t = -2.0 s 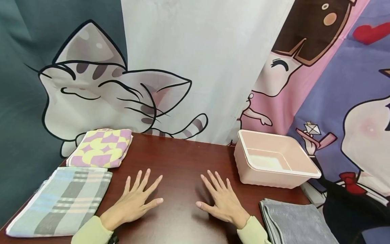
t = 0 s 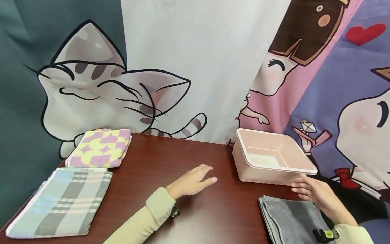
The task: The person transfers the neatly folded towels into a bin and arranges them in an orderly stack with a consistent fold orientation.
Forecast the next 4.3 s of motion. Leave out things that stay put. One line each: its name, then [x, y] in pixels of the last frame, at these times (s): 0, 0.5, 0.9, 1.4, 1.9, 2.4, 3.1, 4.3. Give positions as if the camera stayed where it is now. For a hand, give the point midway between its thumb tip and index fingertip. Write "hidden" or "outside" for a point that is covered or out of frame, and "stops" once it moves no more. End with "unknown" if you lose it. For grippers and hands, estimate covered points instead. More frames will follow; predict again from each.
pink plastic bin: [273, 157] [273, 157] [273, 157] [273, 158] [269, 156] [248, 152] [202, 150] [195, 171]
left hand: [213, 175] [230, 172] [239, 171] [248, 175] [244, 174] [221, 169] [171, 168] [155, 196]
right hand: [298, 181] [320, 175] [318, 170] [314, 170] [308, 170] unknown

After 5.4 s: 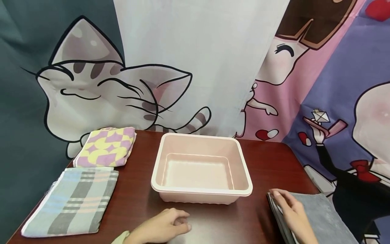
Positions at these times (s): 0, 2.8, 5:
folded gray towel: [316, 220] [316, 220] [308, 208]

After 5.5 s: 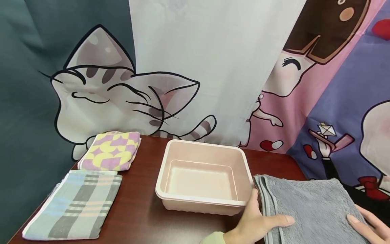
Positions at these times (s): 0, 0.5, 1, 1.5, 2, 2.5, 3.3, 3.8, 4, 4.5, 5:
folded gray towel: [313, 213] [287, 201] [248, 184] [219, 174] [207, 169] [205, 171] [205, 174] [204, 175] [204, 176] [203, 179] [201, 180]
left hand: [278, 199] [251, 182] [226, 170] [200, 159] [189, 154] [183, 154] [189, 167] [186, 167] [181, 166] [186, 168] [158, 162]

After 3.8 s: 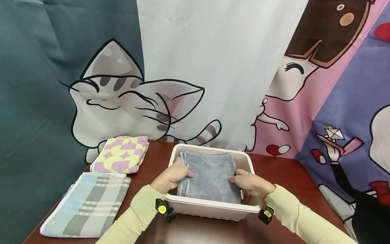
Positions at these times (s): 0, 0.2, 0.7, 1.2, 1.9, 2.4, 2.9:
left hand: [191, 169] [186, 168] [191, 170] [164, 163] [77, 178] [60, 203] [62, 204]
right hand: [229, 179] [228, 180] [226, 186] [224, 179] [179, 204] [130, 229] [122, 215]

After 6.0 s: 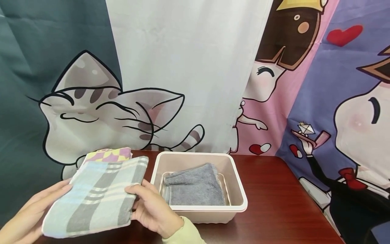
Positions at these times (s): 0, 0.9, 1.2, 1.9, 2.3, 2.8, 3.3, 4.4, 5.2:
blue and gray plaid towel: [97, 197] [158, 178] [174, 176] [193, 178] [193, 182] stops
purple and yellow patterned towel: [110, 155] [110, 155] [110, 155] [110, 155] [110, 155] [110, 155] [110, 155] [101, 168] [105, 173]
left hand: [72, 186] [132, 172] [150, 173] [173, 173] [176, 180] [176, 189] [129, 175] [73, 182] [88, 187]
right hand: [124, 187] [180, 171] [194, 169] [211, 174] [213, 175] [214, 175] [178, 185] [113, 218] [125, 204]

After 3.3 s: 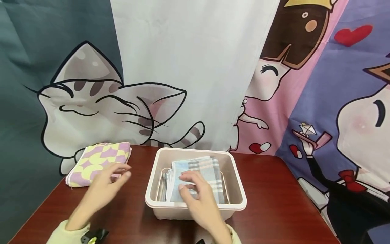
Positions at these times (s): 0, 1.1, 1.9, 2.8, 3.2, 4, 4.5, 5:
purple and yellow patterned towel: [99, 161] [101, 164] [106, 169] [101, 206] [92, 212] [83, 204] [92, 194] [131, 180]
left hand: [129, 171] [72, 176] [87, 182] [72, 219] [59, 223] unknown
right hand: [179, 184] [113, 214] [124, 200] [120, 197] [114, 201] [112, 190] [123, 179] [156, 170]

